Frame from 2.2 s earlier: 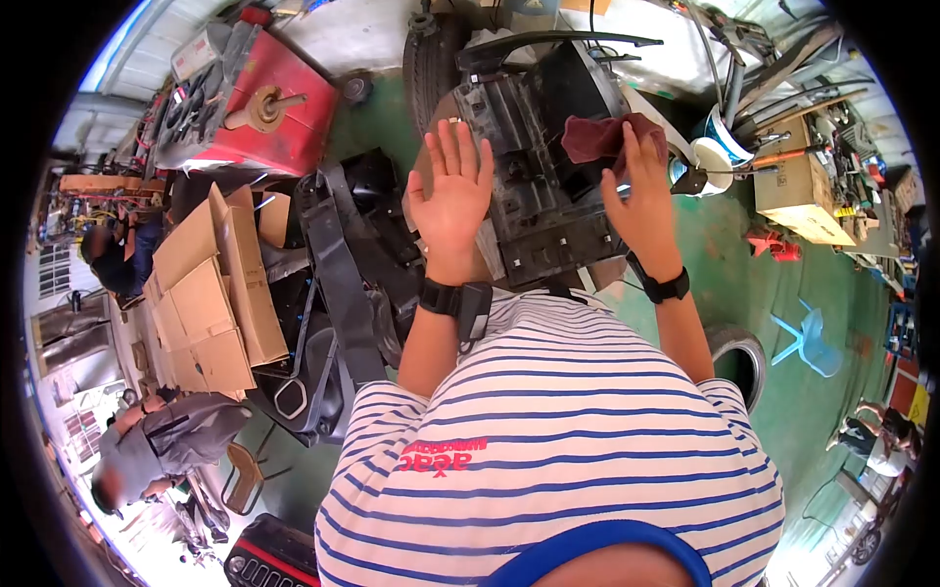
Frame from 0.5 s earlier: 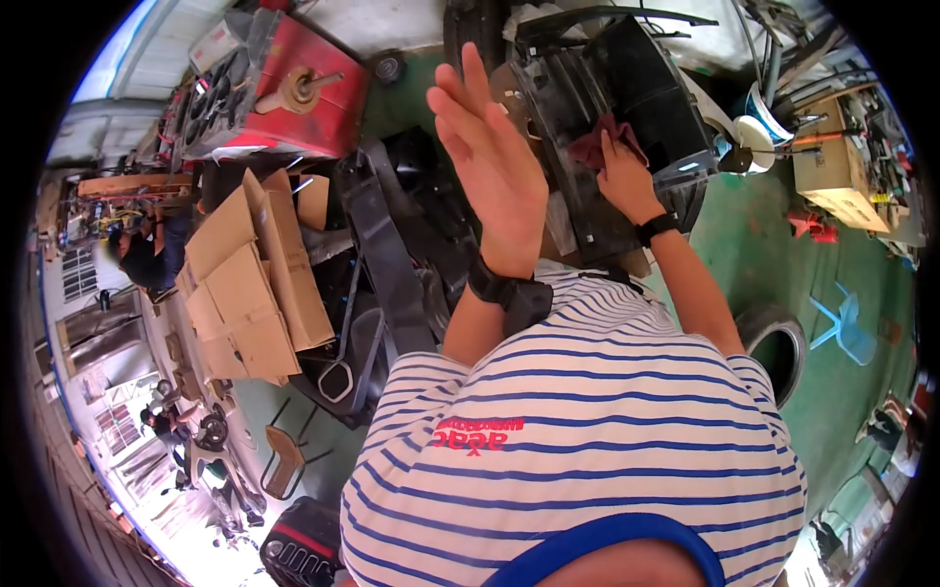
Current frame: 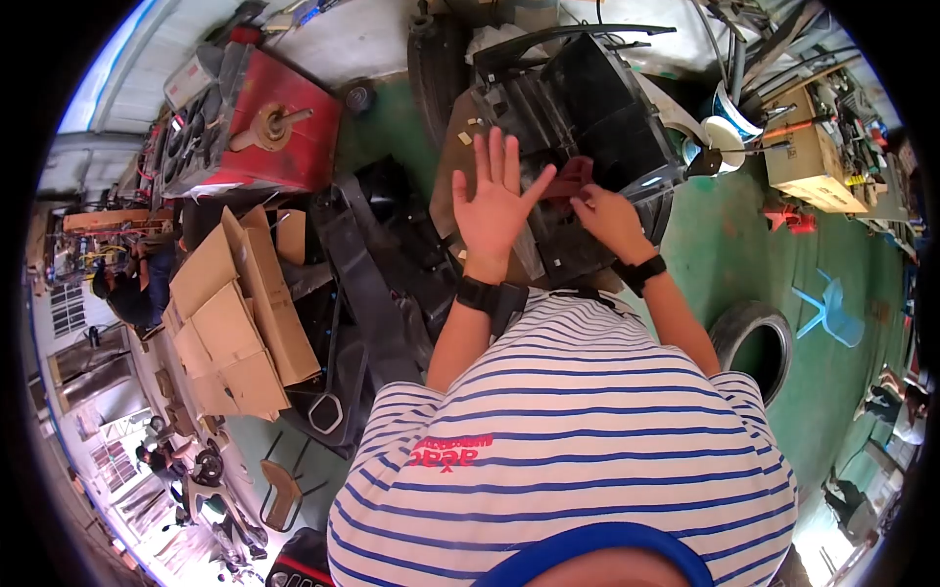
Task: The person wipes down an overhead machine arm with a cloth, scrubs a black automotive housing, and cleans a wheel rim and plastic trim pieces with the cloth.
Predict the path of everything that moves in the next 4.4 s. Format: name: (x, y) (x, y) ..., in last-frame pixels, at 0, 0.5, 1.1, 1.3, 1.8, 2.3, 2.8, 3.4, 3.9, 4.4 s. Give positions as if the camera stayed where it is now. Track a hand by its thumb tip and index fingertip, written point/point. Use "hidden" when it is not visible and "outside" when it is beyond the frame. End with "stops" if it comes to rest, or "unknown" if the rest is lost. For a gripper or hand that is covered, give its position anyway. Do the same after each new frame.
maroon cleaning cloth: (568, 181) hidden hidden hidden (578, 191) (569, 182) (549, 93) (550, 122) (546, 161) (558, 164)
left hand: (462, 171)/(489, 133) (497, 155)/(545, 119) (526, 167)/(566, 128) (517, 156)/(551, 120) (496, 142)/(520, 104) (563, 187)/(562, 190) (533, 116)/(534, 100) (544, 154)/(545, 150) (545, 177)/(556, 168) (549, 184)/(557, 175)
right hand: (577, 203)/(585, 196) (568, 184)/(573, 179) (582, 186)/(582, 183) (590, 185)/(585, 186) (589, 177)/(583, 176) (595, 168)/(584, 156) (552, 111)/(552, 88) (550, 157)/(548, 137) (552, 189)/(561, 179) (556, 197)/(565, 166)

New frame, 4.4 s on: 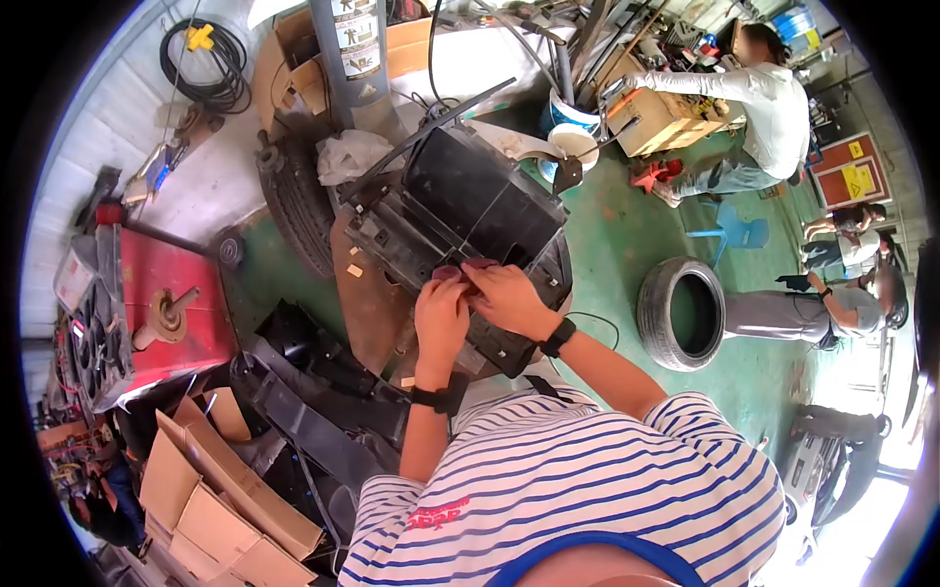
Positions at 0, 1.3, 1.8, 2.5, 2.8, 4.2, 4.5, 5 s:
maroon cleaning cloth: (461, 271) (451, 279) (389, 243) (430, 311) (452, 302) (528, 341) (513, 329) (527, 328)
left hand: (462, 295)/(466, 283) (445, 299)/(437, 279) (394, 272)/(390, 259) (443, 343)/(438, 332) (469, 348)/(460, 341) (526, 372)/(525, 371) (530, 358)/(520, 338) (539, 363)/(525, 351)
right hand: (473, 303)/(468, 270) (468, 291)/(446, 262) (413, 245)/(391, 241) (447, 303)/(426, 287) (467, 302)/(448, 283) (566, 330)/(550, 322) (537, 349)/(524, 339) (532, 349)/(522, 343)

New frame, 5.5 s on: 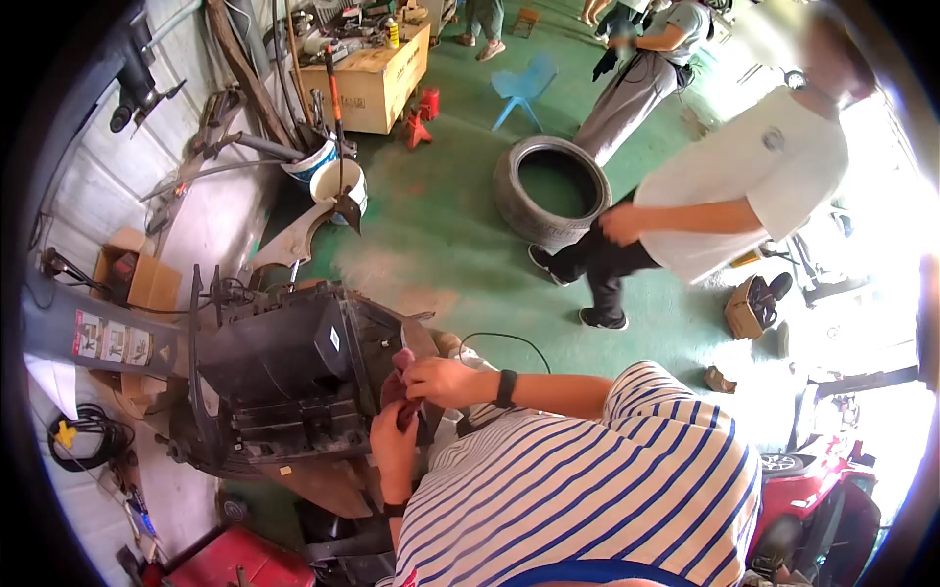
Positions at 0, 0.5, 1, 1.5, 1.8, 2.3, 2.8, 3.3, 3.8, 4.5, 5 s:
maroon cleaning cloth: (399, 386) (413, 389) (407, 431) (411, 419) (411, 424) (411, 429) (411, 418) (415, 425) (413, 400) (418, 395) (421, 406)
left hand: (415, 416)/(404, 402) (429, 428)/(409, 406) (413, 459)/(407, 446) (407, 453)/(404, 440) (410, 445)/(405, 429) (399, 448)/(392, 425) (407, 448)/(404, 430) (415, 450)/(410, 437) (421, 446)/(411, 426) (433, 425)/(421, 424) (436, 400)/(413, 408)
right hand: (426, 398)/(413, 396) (425, 403)/(415, 403) (419, 433)/(411, 428) (425, 430)/(421, 432) (423, 433)/(419, 436) (421, 442)/(405, 440) (428, 447)/(417, 433) (428, 445)/(419, 441) (428, 434)/(411, 425) (441, 383)/(421, 395) (424, 398)/(416, 399)

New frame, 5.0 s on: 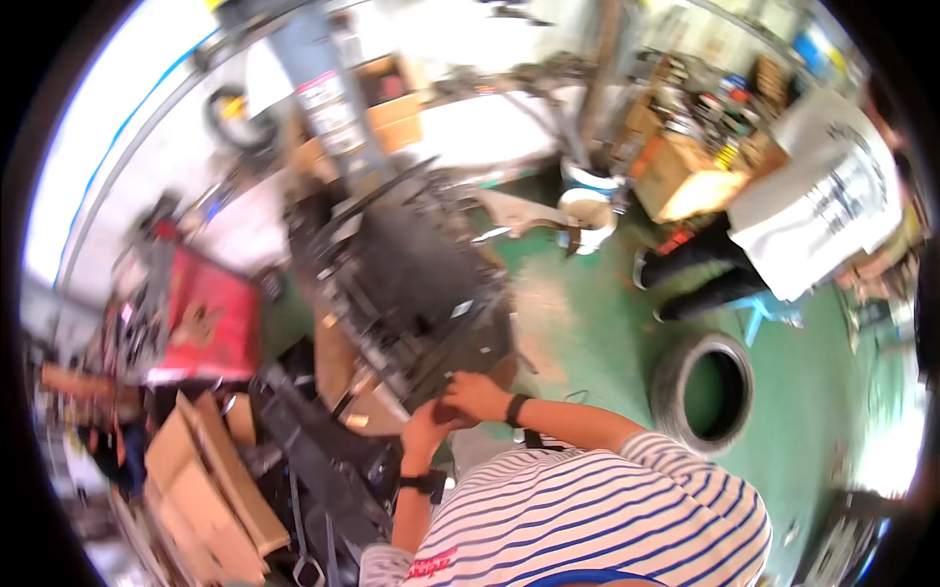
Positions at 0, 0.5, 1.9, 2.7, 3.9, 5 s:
maroon cleaning cloth: (448, 411) (443, 415) (396, 281) (386, 259) (443, 371) (471, 376)
left hand: (460, 421)/(443, 404) (444, 422)/(434, 416) (401, 308)/(384, 279) (385, 293)/(378, 271) (436, 388)/(444, 382) (464, 399)/(464, 380)
right hand: (457, 410)/(452, 404) (456, 413)/(442, 410) (412, 273)/(400, 258) (389, 271)/(380, 247) (459, 383)/(452, 375) (477, 382)/(474, 369)

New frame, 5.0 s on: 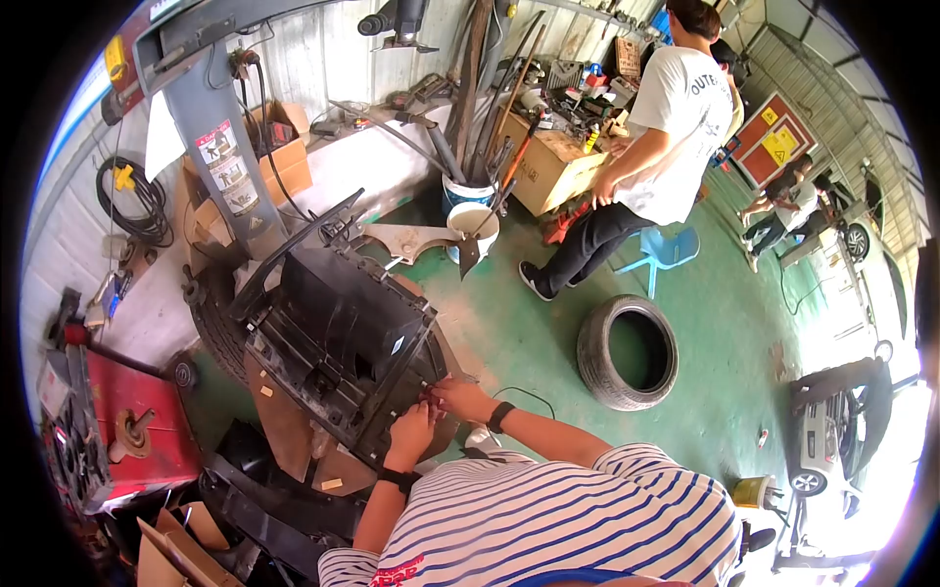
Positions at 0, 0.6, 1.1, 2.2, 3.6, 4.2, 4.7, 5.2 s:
maroon cleaning cloth: (430, 399) (417, 400) (343, 326) (317, 283) (393, 400) (398, 432) (412, 418) (426, 406)
left hand: (432, 422)/(426, 405) (403, 414)/(390, 397) (363, 349)/(343, 330) (317, 292)/(300, 273) (378, 433)/(373, 424) (387, 443)/(378, 449) (400, 450)/(389, 441) (432, 412)/(423, 400)
right hand: (438, 403)/(431, 392) (430, 390)/(420, 383) (366, 332)/(357, 297) (324, 306)/(333, 265) (403, 415)/(394, 398) (405, 438)/(401, 427) (416, 429)/(399, 424) (446, 390)/(426, 393)

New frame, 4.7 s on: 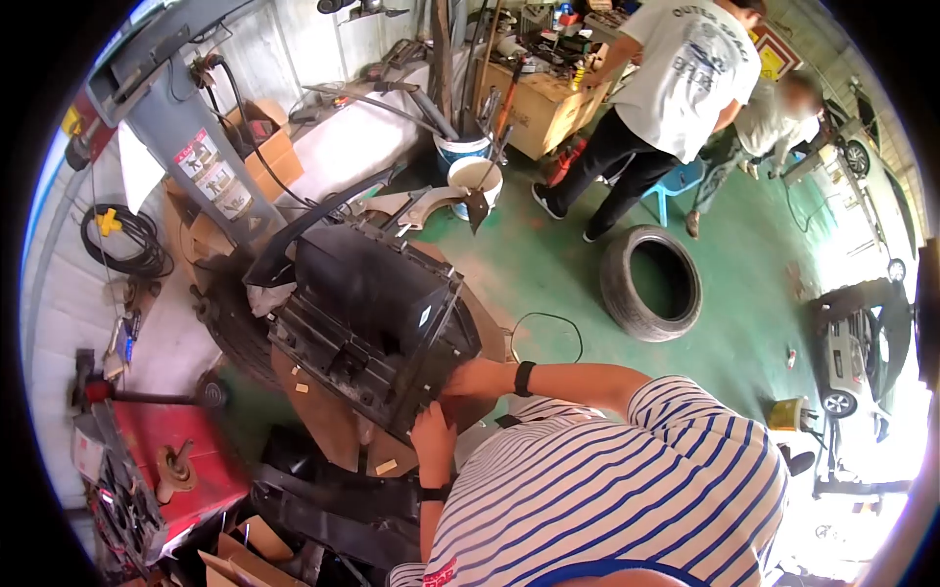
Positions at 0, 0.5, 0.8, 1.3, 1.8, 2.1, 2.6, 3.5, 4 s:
maroon cleaning cloth: (458, 382) (469, 367) (475, 358) (448, 292) (389, 275) (367, 248) (375, 251) (358, 351) (368, 385)
left hand: (451, 418)/(438, 410) (476, 372)/(465, 361) (472, 363)/(460, 359) (444, 332)/(445, 301) (404, 291)/(379, 270) (368, 260)/(353, 248) (377, 263)/(367, 255) (351, 390)/(343, 375) (357, 410)/(335, 387)
right hand: (464, 392)/(445, 391) (487, 346)/(467, 354) (487, 348)/(471, 351) (462, 283)/(439, 276) (413, 281)/(393, 267) (378, 250)/(356, 244) (403, 253)/(372, 246) (361, 366)/(350, 355) (390, 385)/(370, 378)

